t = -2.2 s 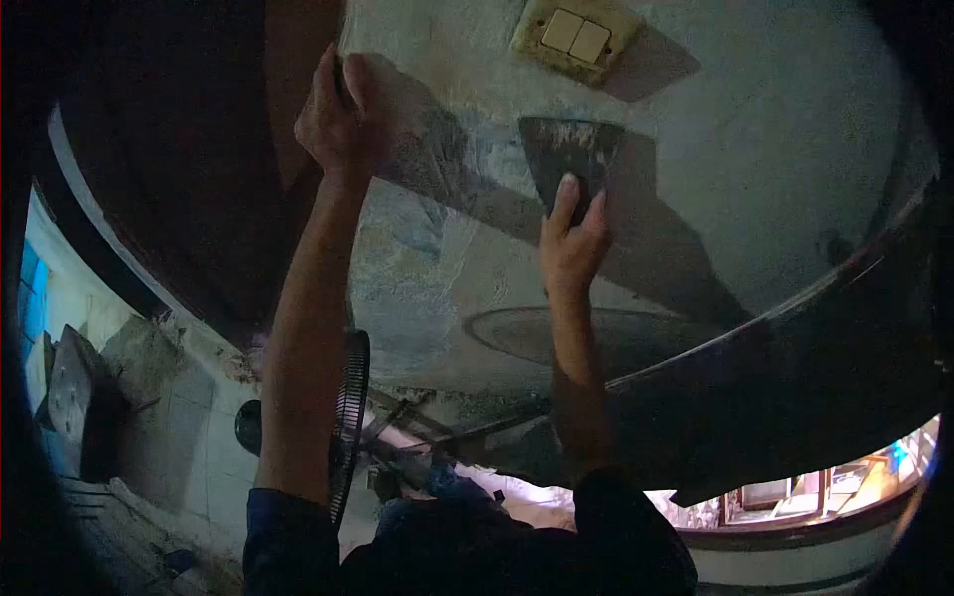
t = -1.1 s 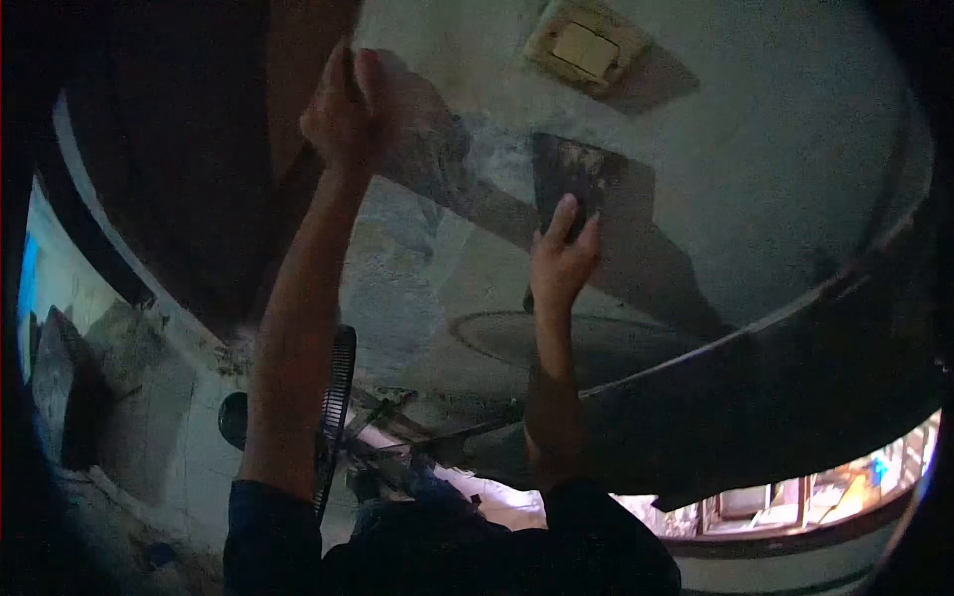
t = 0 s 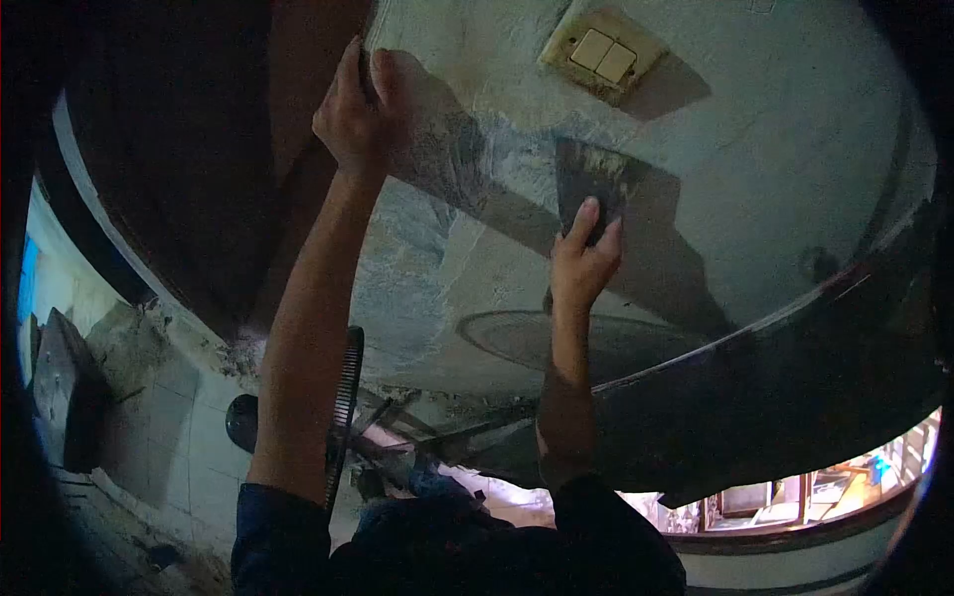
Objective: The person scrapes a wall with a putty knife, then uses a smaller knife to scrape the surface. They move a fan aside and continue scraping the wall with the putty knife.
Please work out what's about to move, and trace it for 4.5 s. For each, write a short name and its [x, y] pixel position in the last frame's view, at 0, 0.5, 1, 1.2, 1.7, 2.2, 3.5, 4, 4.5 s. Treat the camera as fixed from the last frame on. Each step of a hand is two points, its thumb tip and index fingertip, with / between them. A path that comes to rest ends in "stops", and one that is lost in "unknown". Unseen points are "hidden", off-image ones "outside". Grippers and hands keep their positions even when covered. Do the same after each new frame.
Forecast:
wide metal putty knife: [590, 197] [580, 189] [569, 215] [572, 202] [564, 207] [555, 208] [564, 185] [565, 173] [587, 166]
left hand: [389, 60]/[362, 45] [386, 68]/[359, 50] [384, 78]/[360, 63] [382, 74]/[359, 59] [386, 64]/[360, 51] [391, 59]/[360, 43] [403, 43]/[375, 29] [406, 45]/[386, 29] [397, 44]/[374, 32]
right hand: [586, 208]/[587, 214] [582, 200]/[573, 211] [565, 224]/[565, 232] [572, 210]/[570, 217] [563, 214]/[564, 221] [552, 217]/[546, 226] [560, 189]/[557, 202] [560, 182]/[558, 198] [588, 182]/[572, 189]

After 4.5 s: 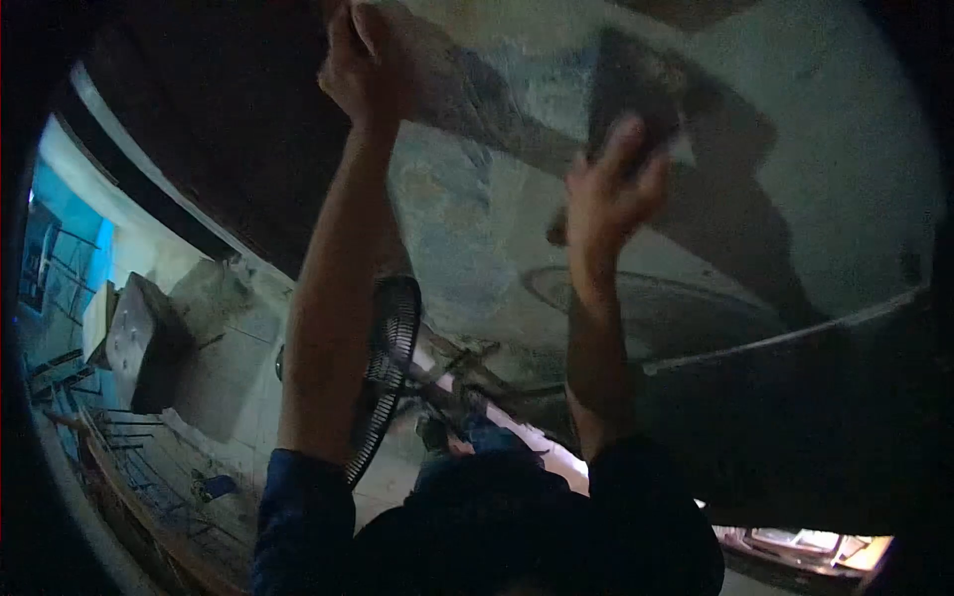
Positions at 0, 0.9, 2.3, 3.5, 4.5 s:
wide metal putty knife: [626, 113] [541, 323] [557, 179] [566, 176] [555, 180]
left hand: [369, 11]/[356, 3] [532, 274]/[512, 281] [424, 135]/[459, 148] [382, 197]/[425, 212] [363, 228]/[400, 243]
right hand: [626, 132]/[612, 142] [527, 355]/[515, 345] [538, 218]/[538, 241] [555, 217]/[547, 235] [546, 212]/[544, 227]

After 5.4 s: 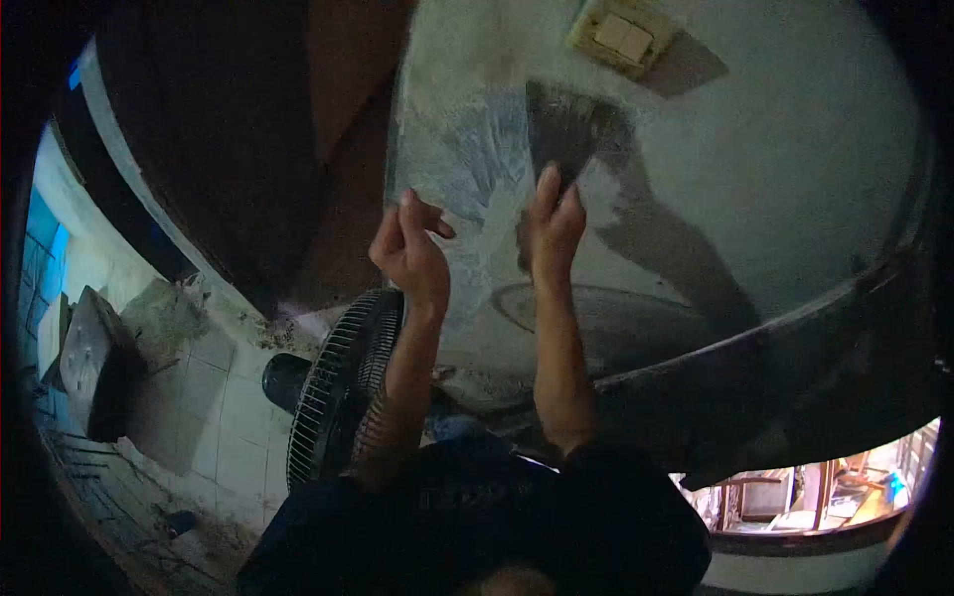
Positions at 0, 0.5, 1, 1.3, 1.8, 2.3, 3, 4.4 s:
wide metal putty knife: [559, 146] [548, 169] [552, 163] [557, 146] [523, 159] [489, 173] [486, 171] [425, 176]
left hand: [405, 199]/[437, 218] [399, 191]/[427, 208] [416, 190]/[441, 210] [424, 197]/[449, 218] [462, 226]/[479, 233] [460, 249]/[490, 258] [470, 244]/[510, 247] [420, 190]/[413, 222]
right hand: [549, 179]/[534, 195] [539, 185]/[532, 203] [540, 192]/[534, 214] [544, 176]/[543, 197] [512, 191]/[507, 215] [483, 201]/[489, 221] [482, 200]/[492, 224] [501, 261]/[497, 272]

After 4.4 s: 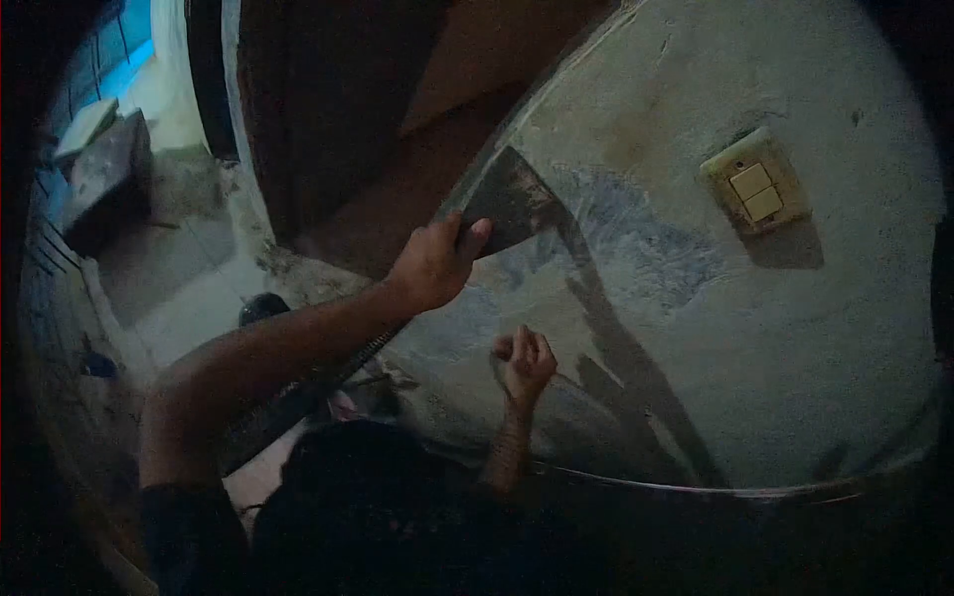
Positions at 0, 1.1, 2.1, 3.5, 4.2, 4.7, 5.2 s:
wide metal putty knife: [498, 212] [499, 211] [503, 207] [518, 221] [521, 226] stops
left hand: [487, 224]/[462, 249] [485, 226]/[461, 243] [489, 223]/[463, 241] [479, 137]/[493, 144] stops
right hand: [522, 329]/[512, 335] [506, 409]/[500, 412] [491, 392]/[490, 395] [501, 243]/[478, 254] [505, 243]/[478, 270] [504, 238]/[479, 265] [503, 247]/[482, 281]

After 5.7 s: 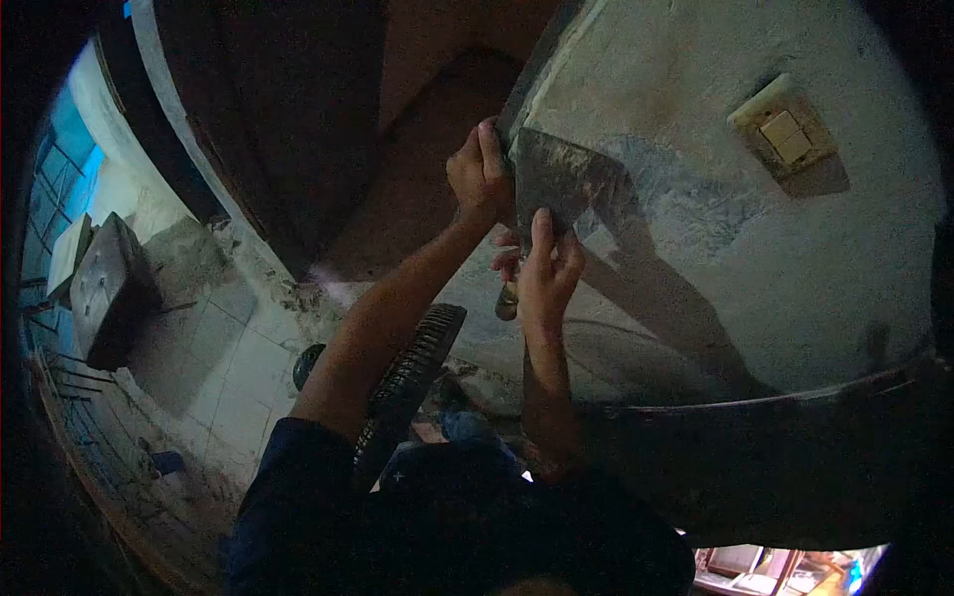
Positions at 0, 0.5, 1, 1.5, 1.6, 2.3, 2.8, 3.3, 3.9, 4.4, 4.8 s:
wide metal putty knife: [550, 191] [577, 212] [587, 213] [588, 205] [587, 210] [605, 205] [614, 191] [610, 198] [615, 204] [623, 204] [620, 193]
right hand: [547, 212]/[527, 235] [571, 224]/[551, 249] [579, 226]/[555, 249] [580, 225]/[561, 246] [580, 216]/[564, 237] [591, 225]/[571, 251] [595, 218]/[580, 249] [593, 219]/[582, 250] [600, 216]/[593, 244] [610, 217]/[604, 251] [609, 214]/[606, 249]

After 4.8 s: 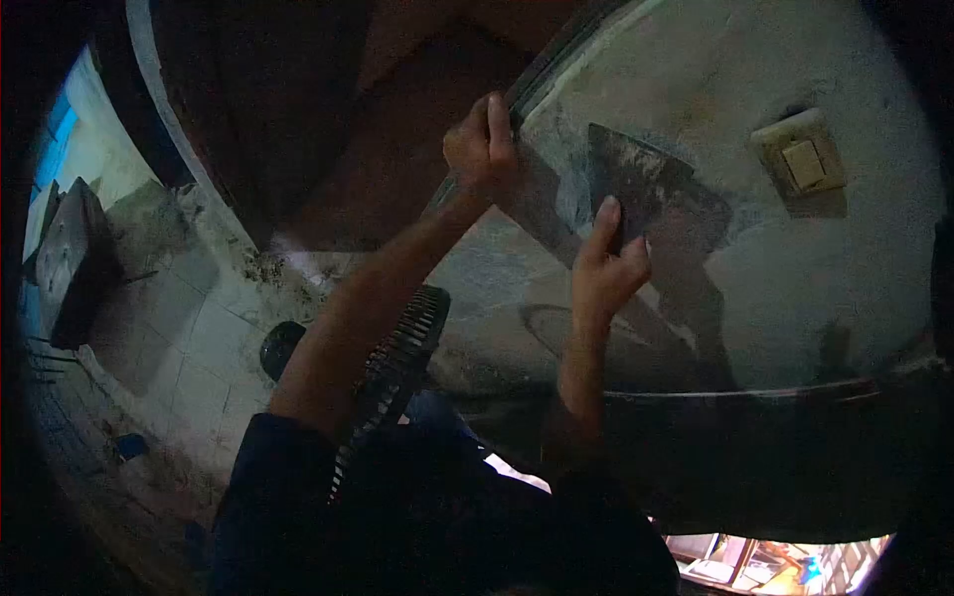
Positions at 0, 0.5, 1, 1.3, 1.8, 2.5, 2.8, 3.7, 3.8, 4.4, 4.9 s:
wide metal putty knife: [622, 189] [622, 195] [617, 198] [607, 201] [578, 194] [546, 168] [540, 179] [512, 172] [515, 161] [521, 171] [531, 169]
left hand: [498, 101]/[501, 95] [499, 96]/[500, 97] [496, 101]/[500, 101] [496, 101]/[500, 98] [501, 104]/[501, 102] [457, 149]/[466, 168] [488, 172]/[484, 183] [496, 213]/[471, 240] [501, 205]/[474, 237] [515, 207]/[486, 252] [519, 207]/[490, 253]
right hand: [610, 209]/[601, 241] [613, 206]/[608, 238] [607, 212]/[601, 243] [595, 215]/[589, 243] [566, 213]/[553, 234] [537, 188]/[523, 194] [533, 201]/[513, 207] [559, 174]/[534, 197] [563, 166]/[536, 191] [566, 176]/[542, 196] [581, 169]/[552, 193]

